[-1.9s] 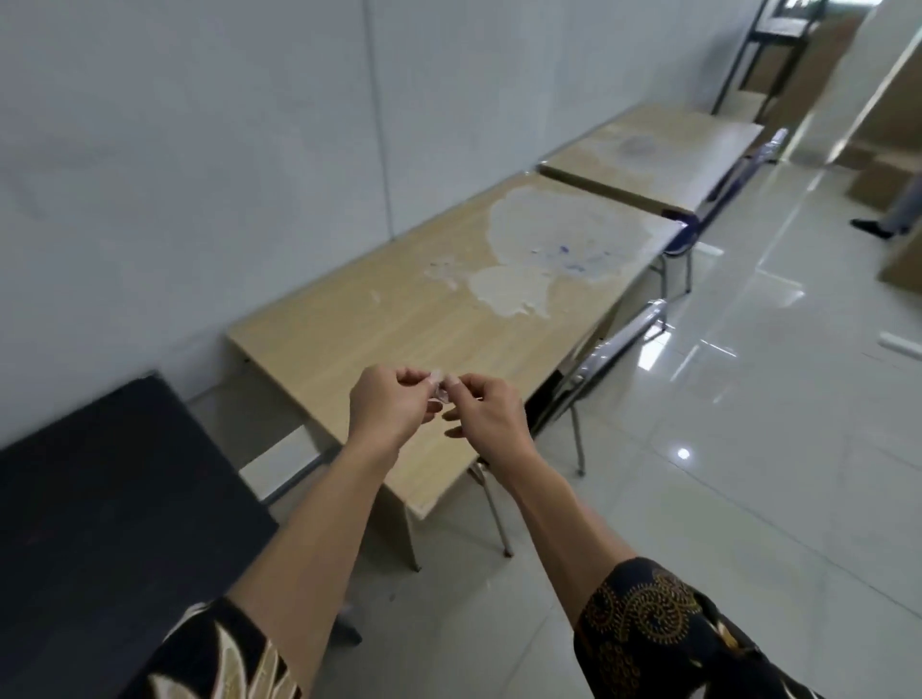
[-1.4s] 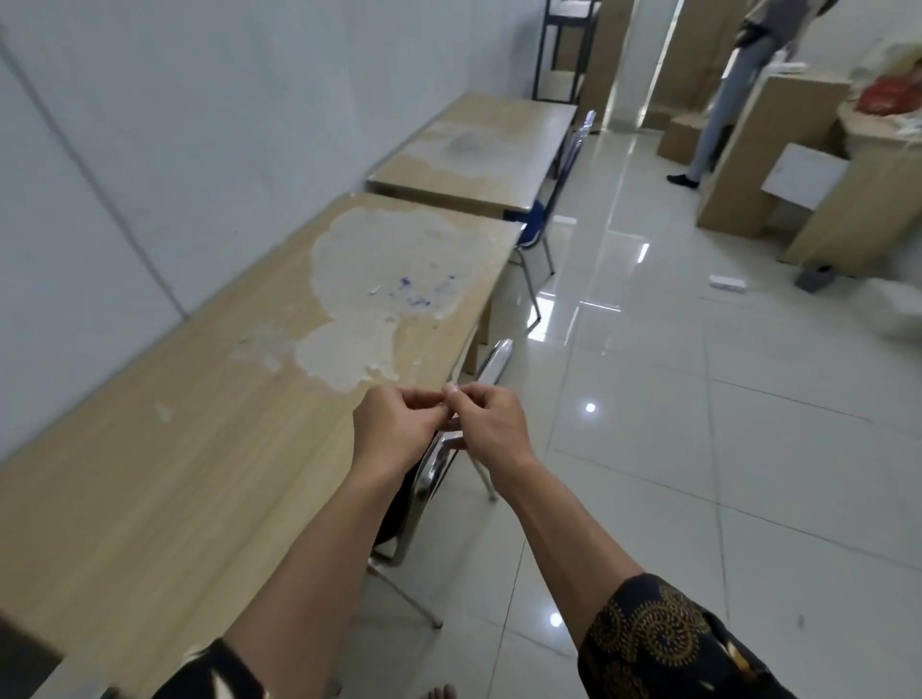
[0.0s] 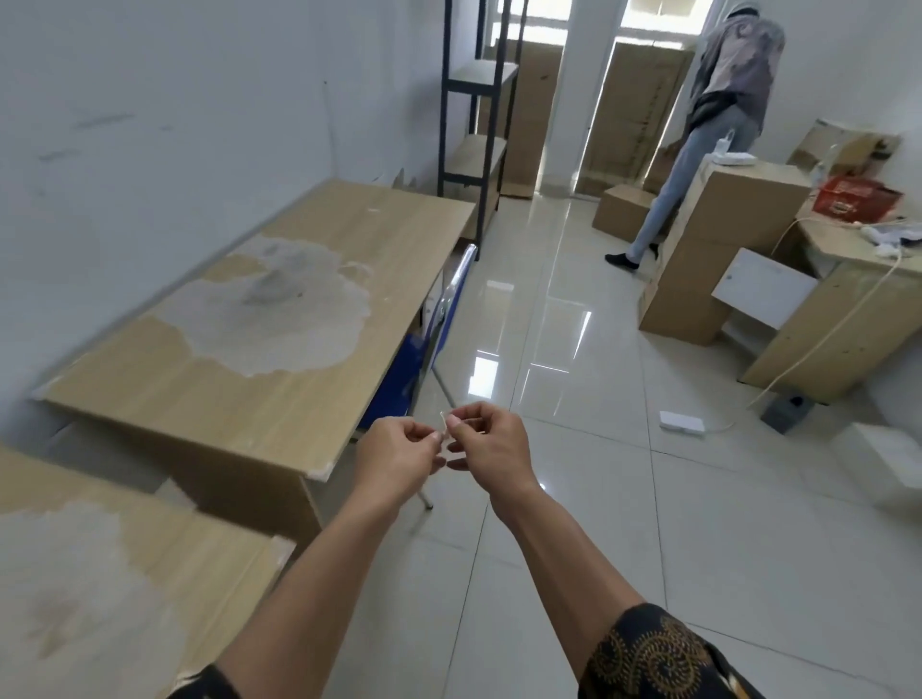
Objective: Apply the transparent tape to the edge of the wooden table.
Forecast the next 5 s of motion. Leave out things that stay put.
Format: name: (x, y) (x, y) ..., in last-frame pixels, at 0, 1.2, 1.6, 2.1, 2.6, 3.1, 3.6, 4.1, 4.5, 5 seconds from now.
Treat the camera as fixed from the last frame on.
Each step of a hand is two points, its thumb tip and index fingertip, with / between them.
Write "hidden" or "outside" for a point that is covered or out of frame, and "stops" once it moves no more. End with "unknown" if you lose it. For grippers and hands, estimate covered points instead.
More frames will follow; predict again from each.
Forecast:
transparent adhesive corner piece: (442, 429) (522, 171) (499, 139) (447, 120) (383, 121) (348, 141) stops
left hand: (437, 431)/(438, 432) (516, 179)/(512, 181) (495, 154)/(493, 155) (433, 142)/(432, 143) (368, 152)/(370, 150) (337, 177)/(331, 177) (335, 183)/(330, 181) (334, 184)/(332, 183) (334, 179)/(335, 183) (341, 185)/(332, 182)
right hand: (451, 417)/(448, 421) (521, 177)/(521, 181) (496, 152)/(493, 151) (437, 145)/(439, 144) (374, 153)/(375, 156) (337, 177)/(338, 175) (335, 181)/(333, 184) (335, 182)/(333, 185) stops

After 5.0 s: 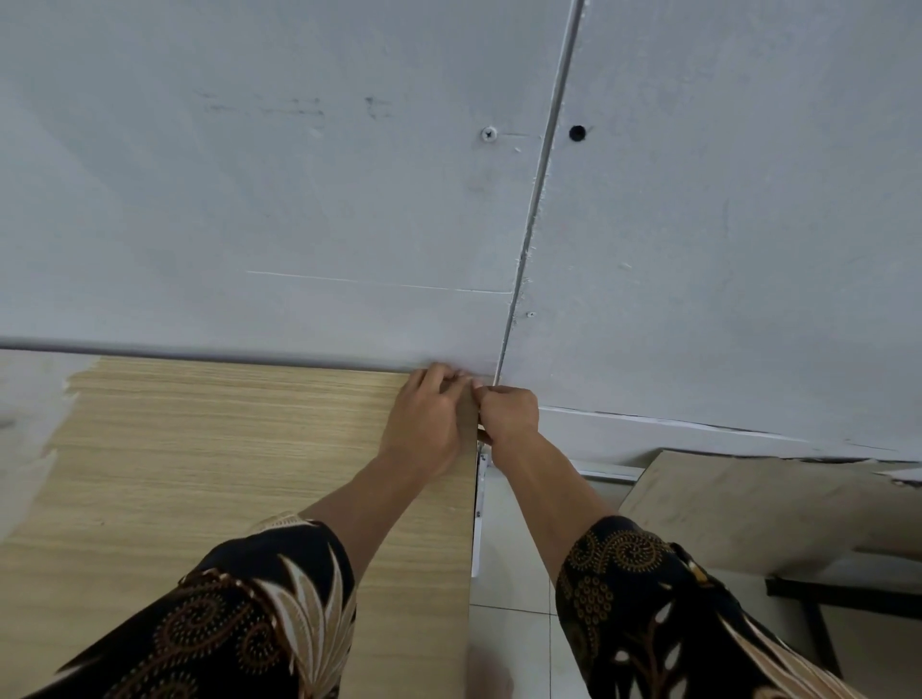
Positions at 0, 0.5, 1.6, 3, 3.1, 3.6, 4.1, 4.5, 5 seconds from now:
transparent adhesive corner piece: (477, 382) (478, 383) (481, 389) outside outside hidden hidden hidden hidden
left hand: (443, 413)/(462, 378) (441, 421)/(459, 379) (439, 429)/(464, 377) outside outside unknown
right hand: (469, 384)/(466, 394) (469, 388)/(465, 396) (468, 393)/(463, 399) outside outside unknown

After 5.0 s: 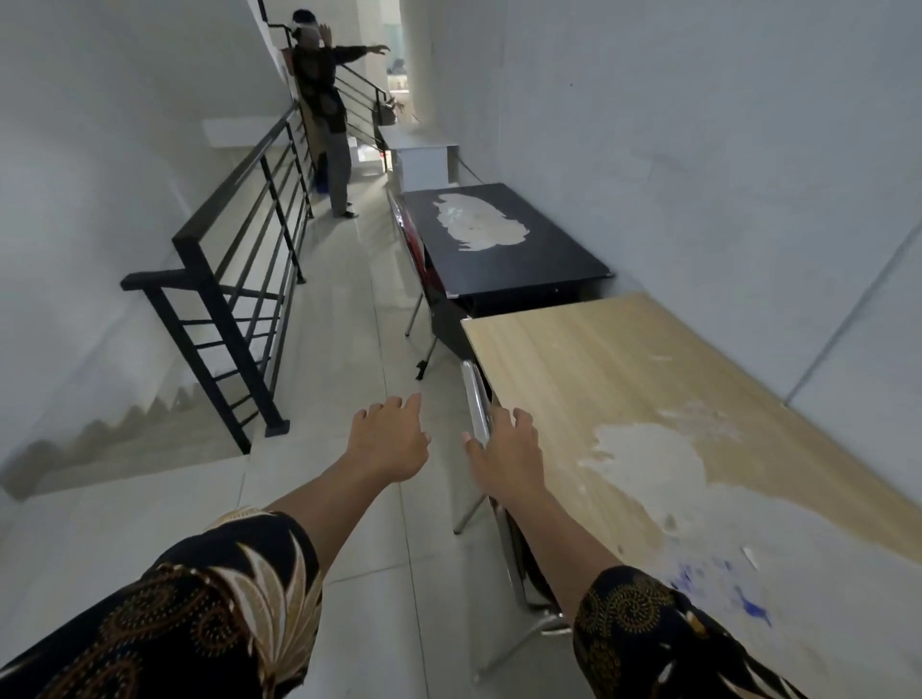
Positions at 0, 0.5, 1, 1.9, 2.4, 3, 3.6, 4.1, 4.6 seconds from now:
transparent adhesive corner piece: hidden hidden hidden (471, 205) (477, 216) (476, 214) (480, 190) (487, 176) (490, 164)
left hand: (429, 430)/(416, 394) (396, 291)/(391, 272) (417, 241)/(418, 227) (449, 211)/(449, 209) (448, 213)/(451, 212) (455, 211)/(458, 211) (481, 194)/(485, 197) (488, 180)/(490, 177) (492, 170)/(495, 168)
right hand: (467, 435)/(496, 411) (415, 298)/(437, 290) (431, 252)/(449, 249) (462, 213)/(472, 216) (472, 223)/(482, 224) (478, 220)/(480, 221) (478, 200)/(483, 197) (491, 184)/(497, 181) (495, 173)/(496, 169)

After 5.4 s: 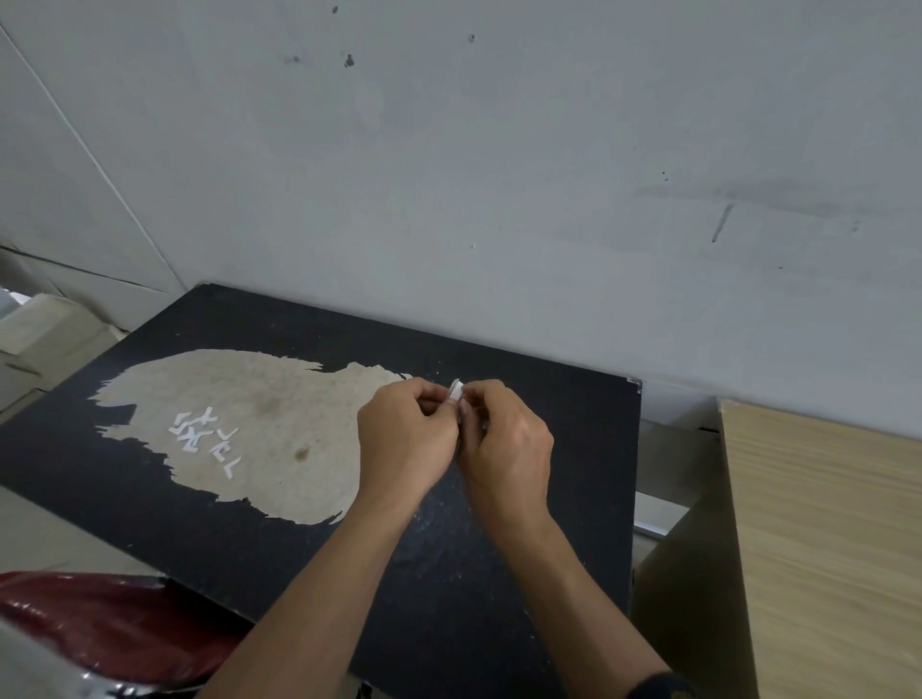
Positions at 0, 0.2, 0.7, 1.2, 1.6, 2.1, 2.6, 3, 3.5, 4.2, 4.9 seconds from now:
transparent adhesive corner piece: (455, 393) (452, 392) (456, 390) (447, 399) (443, 408) (437, 404) (372, 401) (229, 443) (169, 460) (479, 566) hidden
white adhesive backing paper: hidden hidden hidden hidden hidden hidden (368, 405) (243, 435) (212, 453) (201, 487) hidden
left hand: (452, 395)/(459, 396) (447, 394)/(453, 393) (452, 385)/(453, 390) (444, 398)/(445, 399) (437, 410)/(447, 409) (436, 404)/(442, 407) (360, 403)/(373, 402) (228, 448)/(231, 440) (174, 470)/(178, 463) (485, 558)/(485, 559) unknown
right hand: (471, 400)/(463, 396) (468, 401)/(459, 398) (471, 400)/(460, 397) (457, 394)/(458, 401) (461, 408)/(465, 418) (449, 404)/(442, 400) (411, 390)/(409, 393) (300, 436)/(296, 434) (258, 465)/(264, 461) (507, 581)/(501, 580) unknown

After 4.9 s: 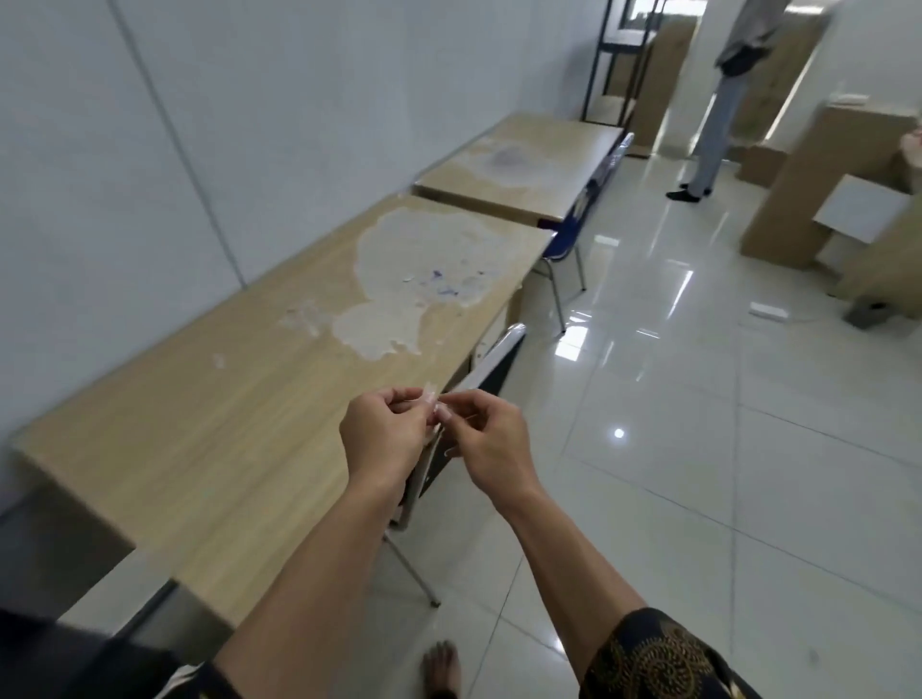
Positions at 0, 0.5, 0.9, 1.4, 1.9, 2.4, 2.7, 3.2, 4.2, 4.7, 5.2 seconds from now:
transparent adhesive corner piece: (431, 402) (600, 254) (666, 197) (678, 138) (700, 106) (659, 95) (642, 96) (622, 114) (620, 128) stops
left hand: (435, 391)/(430, 395) (592, 252)/(586, 254) (662, 187)/(657, 190) (676, 134)/(669, 135) (698, 104)/(697, 99) (656, 92)/(655, 90) (640, 93)/(635, 94) (620, 113)/(621, 112) (619, 128)/(624, 127) stops
right hand: (438, 409)/(438, 403) (613, 257)/(603, 263) (675, 199)/(665, 204) (681, 140)/(681, 143) (702, 107)/(702, 106) (659, 96)/(659, 96) (643, 97)/(645, 95) (625, 116)/(627, 118) (619, 129)/(620, 129) stops

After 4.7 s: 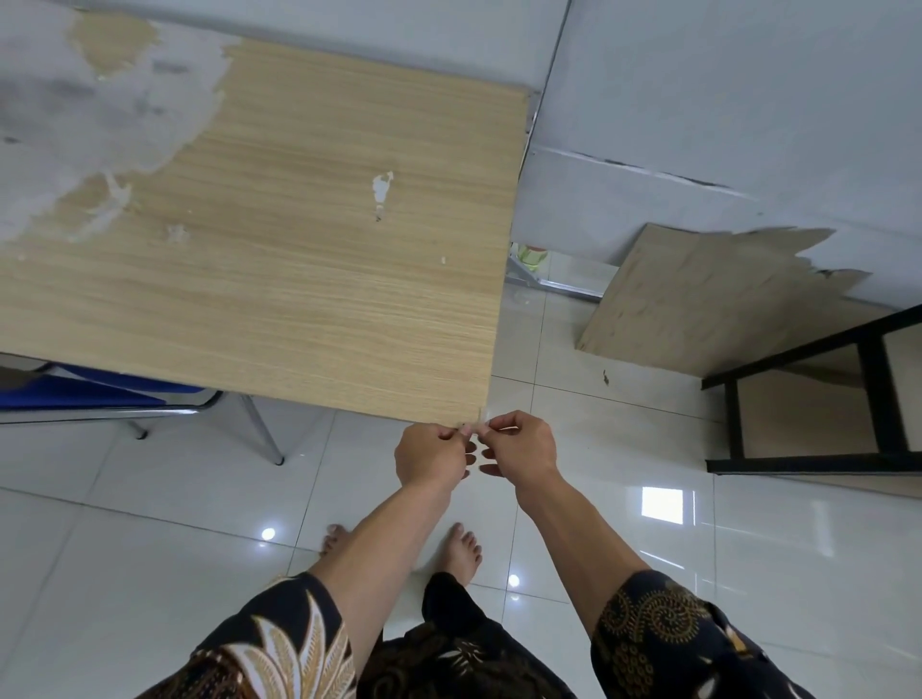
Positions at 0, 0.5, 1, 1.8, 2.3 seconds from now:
left hand: (466, 425)/(471, 440) (466, 424)/(468, 439) (468, 425)/(466, 440) (471, 433)/(468, 442) (413, 421)/(415, 431)
right hand: (475, 425)/(488, 428) (483, 410)/(483, 422) (472, 423)/(474, 432) (477, 428)/(472, 437) (491, 410)/(492, 423)

